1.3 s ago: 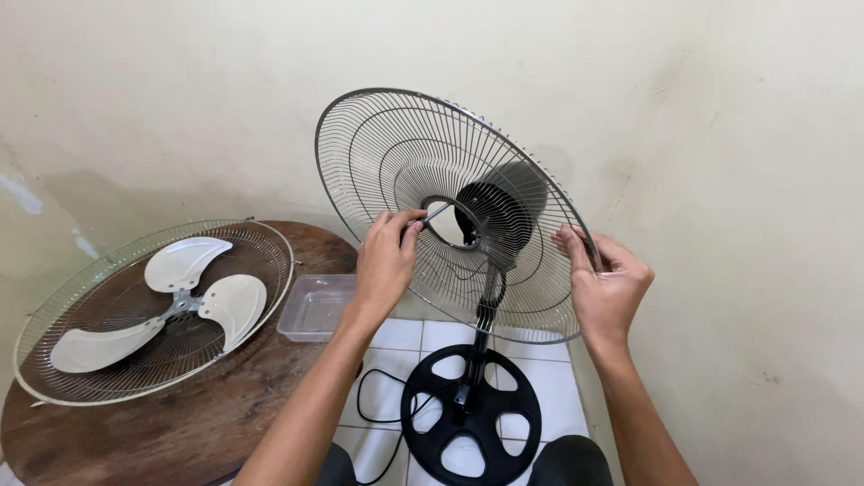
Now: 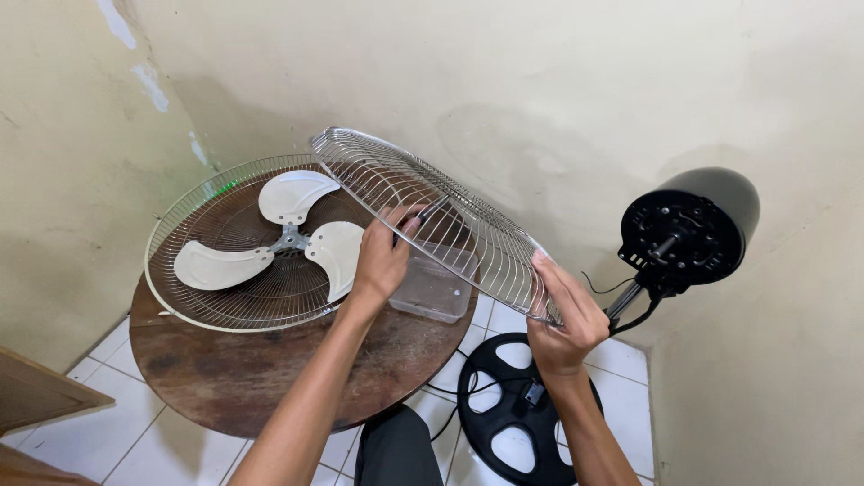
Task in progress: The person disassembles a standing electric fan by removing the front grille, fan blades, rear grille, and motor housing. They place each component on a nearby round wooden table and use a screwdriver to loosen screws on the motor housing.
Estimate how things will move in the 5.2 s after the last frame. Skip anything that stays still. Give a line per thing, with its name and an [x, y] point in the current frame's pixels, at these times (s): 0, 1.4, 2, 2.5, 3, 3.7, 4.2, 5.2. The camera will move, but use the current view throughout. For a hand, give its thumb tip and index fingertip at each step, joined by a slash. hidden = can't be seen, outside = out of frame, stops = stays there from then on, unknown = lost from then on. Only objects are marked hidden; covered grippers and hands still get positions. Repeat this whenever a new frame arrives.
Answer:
silver wire rear fan grille: [439, 223] [428, 236] [425, 237] [444, 209] [450, 160] [344, 173] [286, 192] [285, 234]
black-handled screwdriver: [421, 217] [398, 240] [388, 270] [371, 245] [254, 180] [156, 266] [108, 272] [152, 280]
left hand: [416, 219]/[420, 206] [397, 244]/[402, 234] [385, 277]/[393, 261] [377, 251]/[376, 249] [283, 175]/[288, 177] [185, 263]/[138, 251] [131, 270]/[109, 268] [163, 283]/[151, 281]
right hand: [541, 273]/[543, 255] [507, 276]/[501, 263] [507, 282]/[503, 269] [556, 262]/[550, 238] [591, 233]/[594, 225] [478, 228]/[478, 225] [421, 201]/[438, 187] [396, 227]/[418, 200]

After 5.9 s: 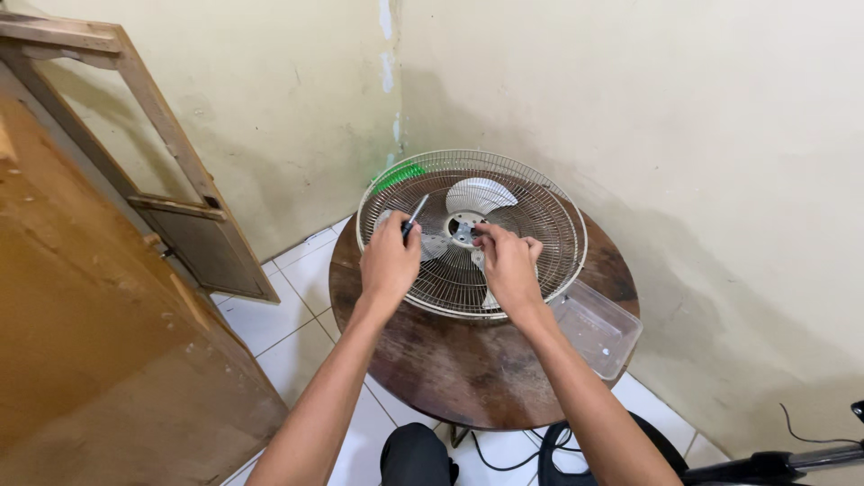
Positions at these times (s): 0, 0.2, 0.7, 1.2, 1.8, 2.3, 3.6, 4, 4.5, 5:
black-handled screwdriver: [410, 223] [427, 244] [487, 303] [737, 360] outside outside outside outside outside outside
black fan motor housing on stand: [857, 410] [857, 410] [857, 410] [857, 410] outside outside outside outside outside outside
left hand: [415, 226]/[407, 227] [433, 248]/[424, 244] [489, 319]/[499, 296] [746, 401]/[764, 387] outside outside outside outside outside outside
right hand: [485, 240]/[480, 224] [455, 251]/[451, 246] [520, 322]/[520, 311] outside outside outside outside outside outside outside

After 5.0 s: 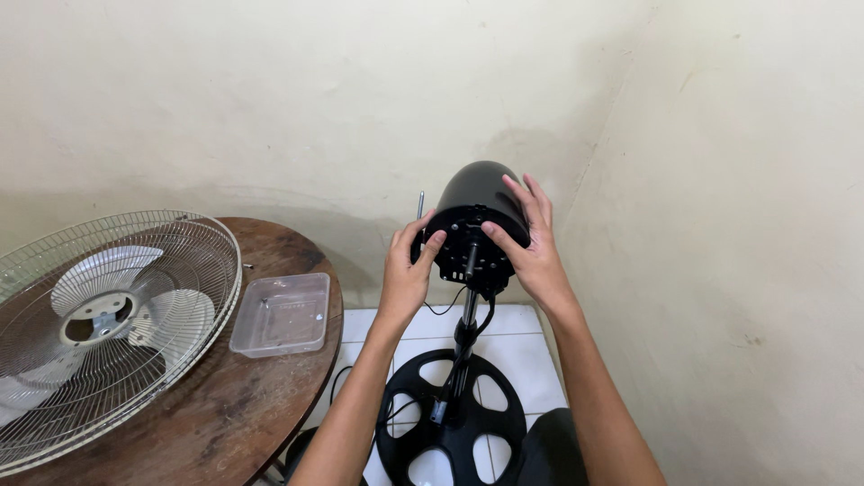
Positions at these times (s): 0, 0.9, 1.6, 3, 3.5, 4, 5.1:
black-handled screwdriver: [420, 216] [413, 304] [419, 304] [422, 294] stops
left hand: [441, 233]/[433, 211] [420, 301]/[426, 273] [423, 301]/[431, 278] [423, 306]/[422, 281] [424, 297]/[425, 284] [421, 302]/[414, 287] [429, 290]/[428, 284]
right hand: [485, 225]/[506, 179] [468, 267]/[526, 203] [457, 277]/[530, 212] [440, 327]/[459, 305] [435, 289]/[442, 263] [449, 274]/[436, 265] [449, 272]/[435, 268]

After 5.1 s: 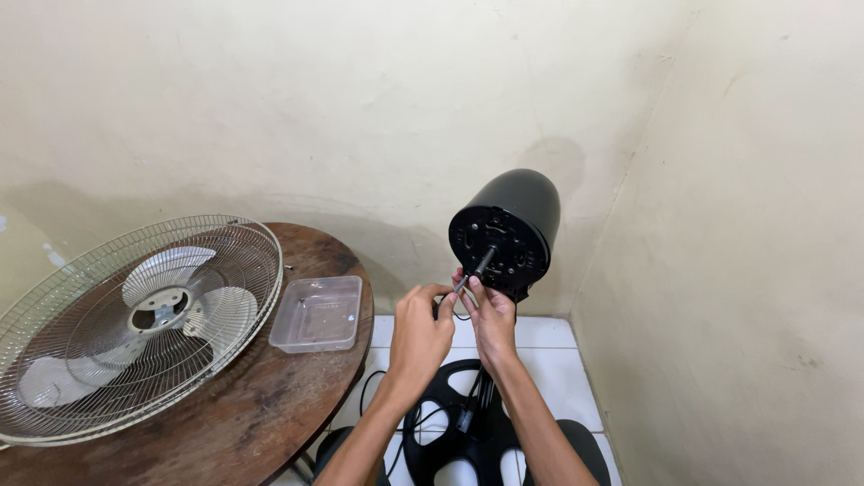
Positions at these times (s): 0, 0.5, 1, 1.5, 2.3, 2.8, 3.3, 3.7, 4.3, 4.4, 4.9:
black-handled screwdriver: [447, 298] [445, 297] [445, 308] [448, 307] [453, 301] [454, 298] [443, 331] [461, 297] [450, 325] [447, 327] [447, 306]
left hand: [453, 294]/[452, 289] [450, 302]/[446, 290] [460, 311]/[443, 293] [466, 303]/[447, 291] [452, 296]/[461, 286] [456, 301]/[457, 275] [460, 293]/[464, 287] [458, 293]/[460, 276] [466, 288]/[466, 281] [464, 289]/[464, 284] [445, 319]/[456, 283]

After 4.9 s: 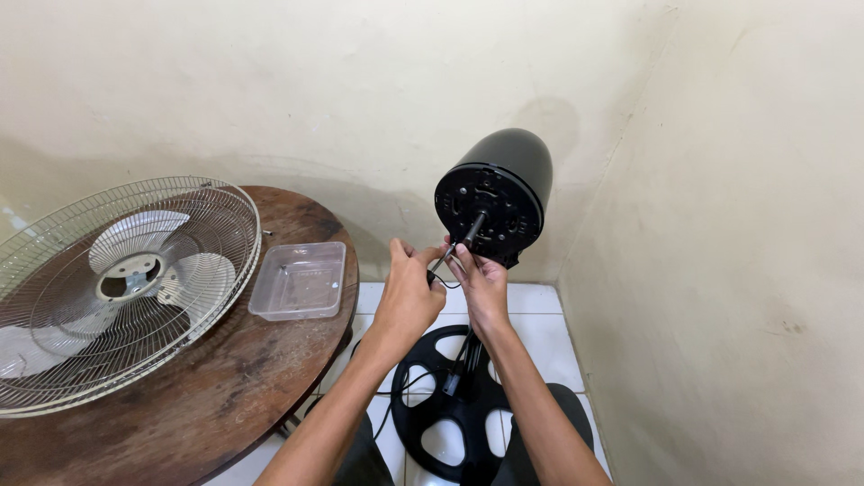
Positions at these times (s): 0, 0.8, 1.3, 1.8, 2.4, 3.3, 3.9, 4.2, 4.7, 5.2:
black-handled screwdriver: [433, 271] [429, 269] [429, 269] [426, 273] [435, 246] [448, 251] [447, 249] [453, 259] [447, 249] [453, 257]
left hand: [431, 285]/[442, 248] [435, 270]/[432, 243] [435, 269]/[432, 265] [425, 266]/[421, 255] [449, 256]/[443, 242] [454, 252]/[446, 247] [450, 248]/[438, 249] [451, 264]/[450, 248] [452, 246]/[443, 257] [449, 264]/[449, 249]

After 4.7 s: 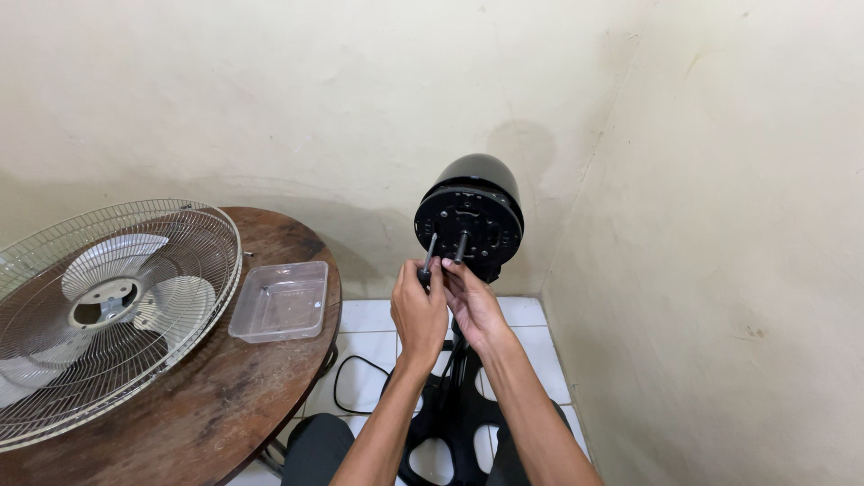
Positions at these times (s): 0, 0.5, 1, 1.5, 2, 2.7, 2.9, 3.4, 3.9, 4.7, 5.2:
black-handled screwdriver: [427, 266] [431, 274] [424, 270] [391, 264] [299, 290] [308, 301] [276, 303] stops
black fan motor housing on stand: [470, 215] [471, 214] [473, 212] [481, 209] [488, 211] [490, 212] [489, 215] [480, 214] [473, 215] [465, 225] [485, 225]
left hand: [437, 261]/[429, 272] [434, 278]/[434, 264] [435, 264]/[427, 264] [415, 257]/[414, 268] [327, 288]/[320, 293] [323, 309]/[316, 302] [345, 273]/[329, 259] [415, 197]/[429, 214] [418, 195]/[446, 223] [416, 195]/[458, 214] [441, 187]/[419, 183]
right hand: [450, 263]/[440, 260] [453, 262]/[443, 260] [452, 262]/[441, 260] [447, 262]/[443, 261] [448, 262]/[449, 259] [449, 264]/[450, 264] [449, 266]/[450, 264] [452, 274]/[444, 272] [469, 302]/[460, 291] [527, 201]/[483, 219] [531, 234]/[515, 218]

